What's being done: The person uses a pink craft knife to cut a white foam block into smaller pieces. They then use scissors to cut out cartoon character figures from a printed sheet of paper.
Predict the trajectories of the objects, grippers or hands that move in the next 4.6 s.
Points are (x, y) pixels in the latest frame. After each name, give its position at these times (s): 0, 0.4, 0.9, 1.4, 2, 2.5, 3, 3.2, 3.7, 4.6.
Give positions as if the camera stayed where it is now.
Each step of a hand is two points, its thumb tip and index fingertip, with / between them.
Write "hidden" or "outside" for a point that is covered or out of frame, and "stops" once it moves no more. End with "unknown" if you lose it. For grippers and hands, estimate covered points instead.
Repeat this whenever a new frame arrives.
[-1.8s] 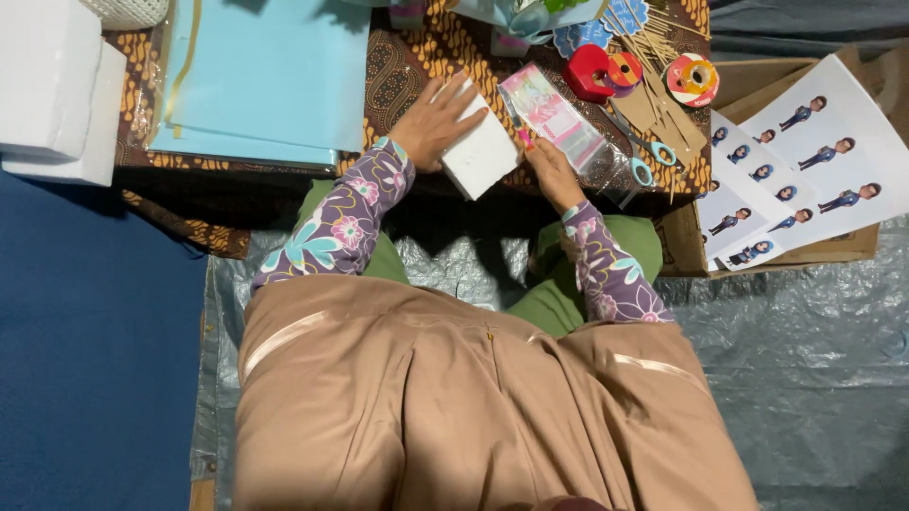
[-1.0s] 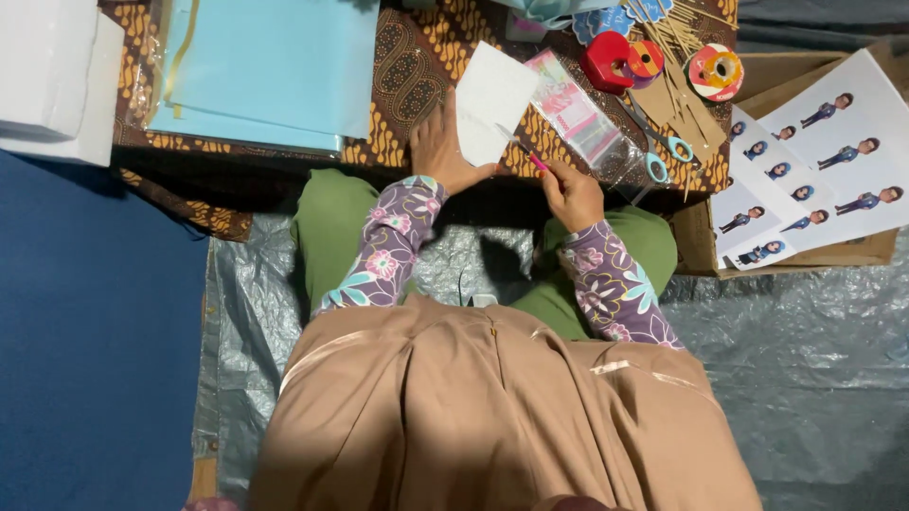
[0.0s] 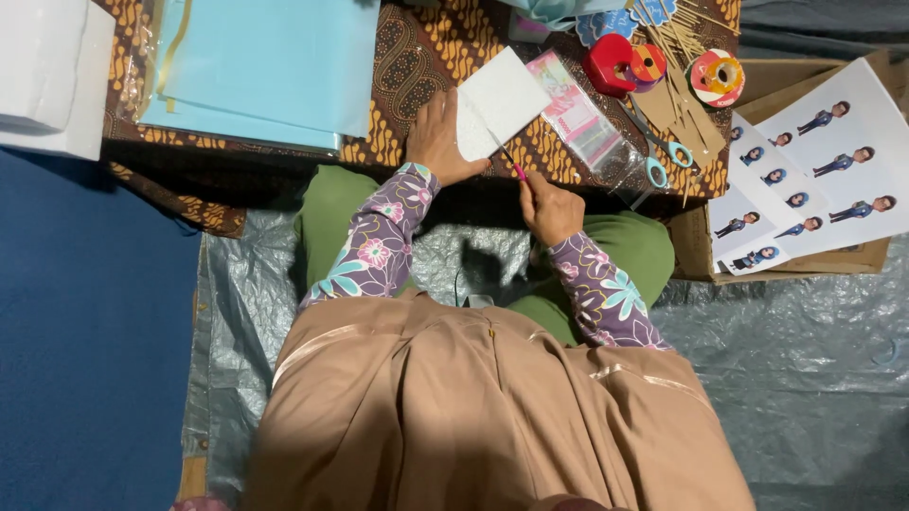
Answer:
white foam block: (498, 102) (496, 103) (497, 103) (497, 104) (498, 101) (500, 103) (497, 103) (497, 103) (490, 96) (471, 104)
pink craft knife: (513, 163) (508, 158) (506, 161) (505, 164) (499, 160) (503, 167) (509, 177) (521, 184) (567, 99) hidden
left hand: (487, 163)/(452, 89) (486, 161)/(465, 91) (484, 163)/(472, 99) (483, 161)/(472, 99) (489, 156)/(471, 99) (490, 156)/(473, 100) (490, 158)/(472, 101) (487, 161)/(468, 94) (471, 160)/(448, 71) (460, 121)/(452, 100)
right hand: (525, 184)/(526, 178) (521, 180)/(527, 181) (513, 178)/(516, 171) (512, 181)/(518, 178) (507, 176)/(517, 177) (511, 183)/(520, 184) (515, 194)/(525, 197) (531, 201)/(540, 205) (570, 119)/(582, 109) (560, 88)/(560, 74)

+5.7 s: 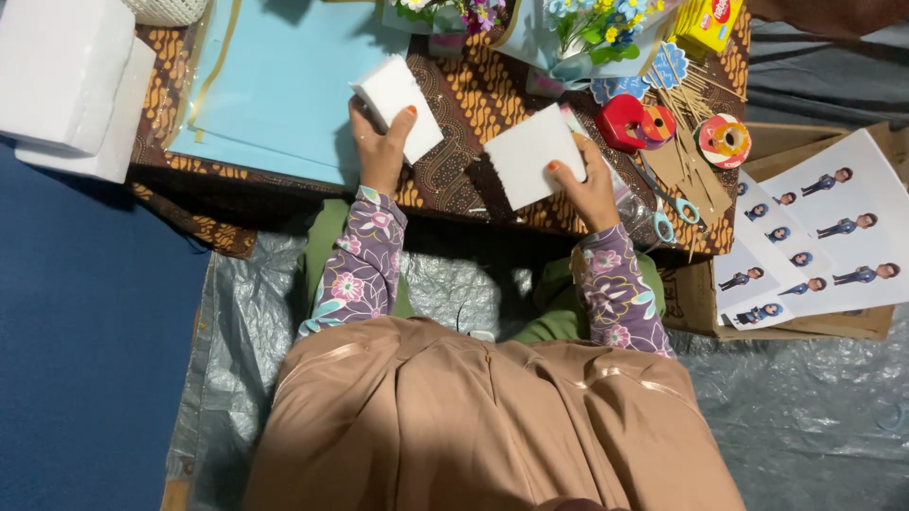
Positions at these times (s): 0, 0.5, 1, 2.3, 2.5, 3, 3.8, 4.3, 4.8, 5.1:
white foam block: (399, 108) (384, 114) (470, 190) (358, 113) (354, 110) (354, 107) (363, 120) (384, 122) (385, 126) (392, 138)
square white foam piece: (535, 156) (568, 146) (516, 175) (399, 57) (397, 52) (400, 54) (410, 67) (432, 71) (426, 74) (439, 91)
left hand: (420, 108)/(377, 91) (361, 105)/(383, 89) (464, 181)/(485, 161) (321, 120)/(337, 87) (327, 112)/(329, 93) (330, 110)/(332, 93) (335, 123)/(349, 91) (357, 123)/(374, 92) (353, 129)/(363, 110) (375, 129)/(381, 114)
right hand: (546, 164)/(564, 141) (601, 141)/(588, 134) (526, 151)/(527, 142) (467, 225)/(459, 210) (442, 145)/(445, 103) (443, 278)/(450, 268) (504, 253)/(544, 222) (494, 182)/(533, 155) (532, 262)/(560, 242) (497, 172)/(512, 137)

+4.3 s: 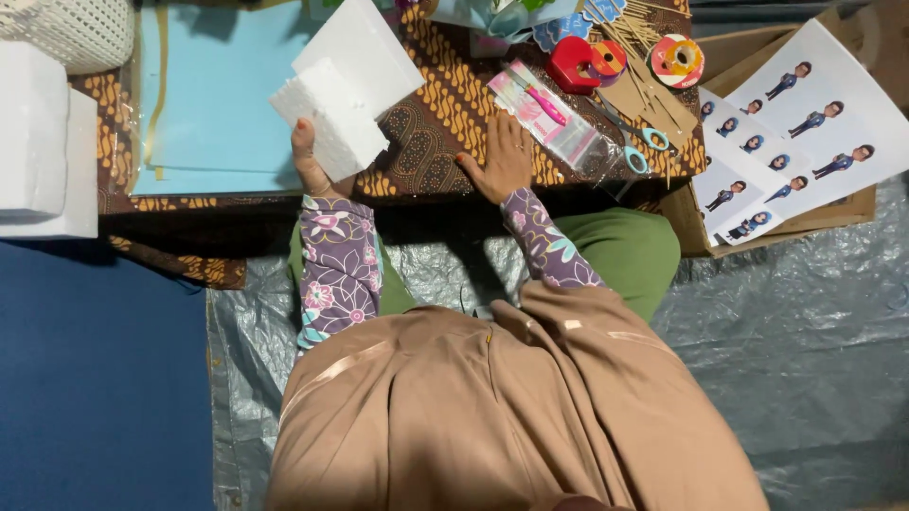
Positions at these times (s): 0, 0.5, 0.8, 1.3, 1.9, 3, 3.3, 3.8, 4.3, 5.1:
white foam block: (331, 119) (341, 128) (352, 140) (330, 128) (331, 134) (429, 159) (446, 176) (429, 144) (430, 174) (475, 192)
square white foam piece: (364, 57) (368, 66) (387, 80) (367, 66) (368, 70) (520, 102) (465, 86) (216, 133) (224, 140) (224, 140)
left hand: (304, 126)/(314, 92) (311, 138)/(316, 118) (333, 135)/(336, 118) (306, 130)/(311, 96) (306, 130)/(313, 96) (437, 163)/(408, 129) (451, 172)/(419, 139) (381, 136)/(372, 123) (426, 151)/(427, 139) (476, 179)/(448, 152)
right hand: (457, 157)/(490, 122) (515, 226)/(537, 201) (458, 146)/(465, 108) (455, 289)/(441, 263) (402, 211)/(399, 162) (521, 140)/(554, 99) (471, 130)/(488, 74) (209, 135)/(241, 125) (414, 64)/(391, 57) (489, 190)/(497, 162)

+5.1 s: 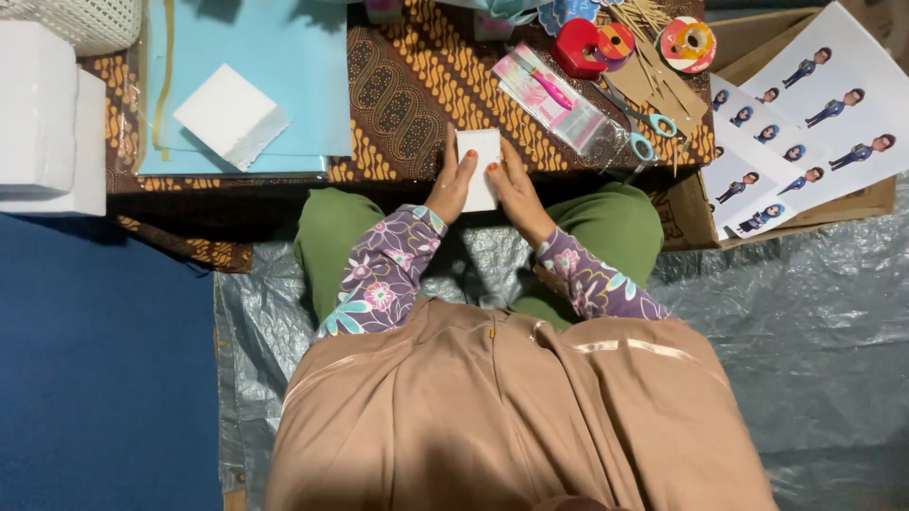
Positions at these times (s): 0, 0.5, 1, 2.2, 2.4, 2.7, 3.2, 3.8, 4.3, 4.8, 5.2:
white foam block: (477, 168) (497, 141) (441, 132) (474, 148) (463, 146) (442, 131) (452, 122) (445, 121) (447, 126) (435, 129) (442, 134)
pink craft knife: (548, 87) (548, 87) (548, 87) (548, 87) (548, 87) (548, 87) (542, 75) (478, 157) (478, 156) (515, 135) (532, 138)
left hand: (477, 152)/(451, 125) (475, 163)/(442, 128) (435, 99)/(416, 89) (464, 119)/(482, 130) (451, 113)/(471, 129) (429, 108)/(446, 117) (426, 103)/(463, 111) (424, 100)/(455, 110) (429, 102)/(461, 115) (438, 137)/(420, 132) (465, 154)/(420, 116)
right hand: (491, 166)/(501, 137) (515, 137)/(513, 111) (478, 168)/(476, 146) (493, 134)/(483, 121) (489, 141)/(486, 124) (532, 130)/(532, 128) (554, 95)/(564, 88) (517, 171)/(498, 155) (514, 168)/(496, 153) (527, 165)/(524, 148) (540, 170)/(540, 143)

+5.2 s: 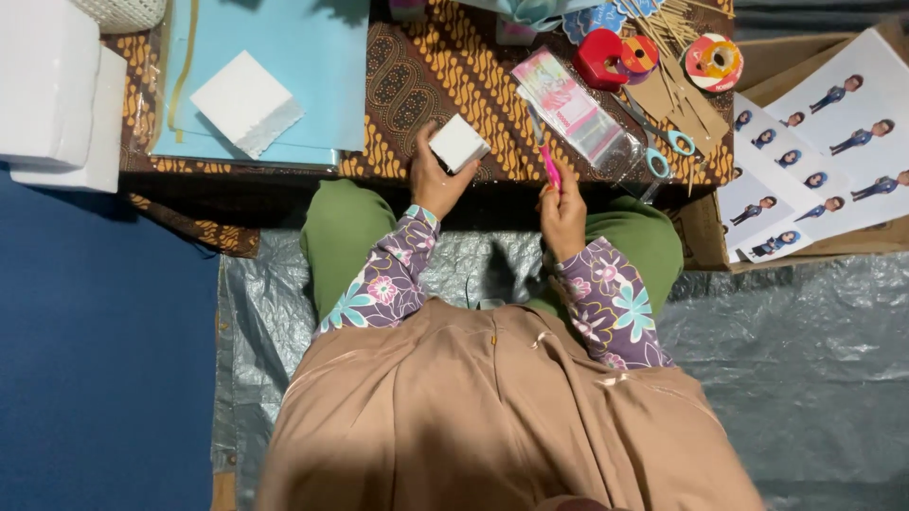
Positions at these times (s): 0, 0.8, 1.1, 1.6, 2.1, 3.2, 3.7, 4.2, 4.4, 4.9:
white foam block: (457, 145) (475, 135) (477, 133) (476, 134) (475, 133) (476, 136) (476, 136) (475, 134) (474, 132) (446, 121)
left hand: (479, 167)/(436, 126) (496, 159)/(467, 125) (497, 157)/(468, 124) (497, 157)/(466, 125) (498, 157)/(467, 125) (498, 159)/(466, 127) (498, 158)/(466, 126) (496, 158)/(463, 126) (496, 158)/(463, 125) (474, 151)/(437, 113)
right hand: (552, 189)/(555, 162) (527, 207)/(526, 180) (526, 211)/(523, 173) (523, 210)/(520, 174) (526, 206)/(523, 171) (517, 207)/(514, 172) (514, 204)/(511, 170) (517, 213)/(513, 180) (518, 210)/(514, 183) (532, 207)/(525, 181)

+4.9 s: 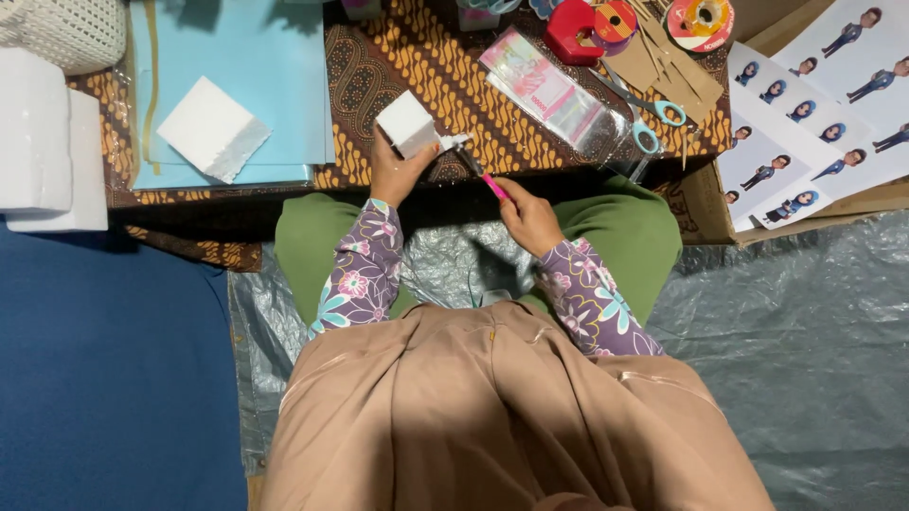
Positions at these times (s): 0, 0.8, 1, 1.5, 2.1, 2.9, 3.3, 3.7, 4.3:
white foam block: (408, 124) (428, 140) (402, 128) (427, 141) (379, 125) (458, 144) (492, 128) (469, 140) (447, 140)
pink craft knife: (486, 177) (509, 133) stops
left hand: (440, 151)/(397, 116) (446, 177)/(413, 133) (409, 142)/(397, 126) (408, 134)/(428, 131) (345, 123)/(384, 106) (470, 181)/(448, 126) (463, 196)/(465, 189) (438, 130)/(438, 119) (429, 127)/(417, 98)
right hand: (506, 203)/(496, 177) (469, 164)/(470, 156) (471, 169)/(467, 166) (435, 185)/(435, 138) (440, 167)/(444, 133) (464, 150)/(467, 119) (497, 141)/(520, 106) (470, 158)/(498, 114) (443, 180)/(474, 122)

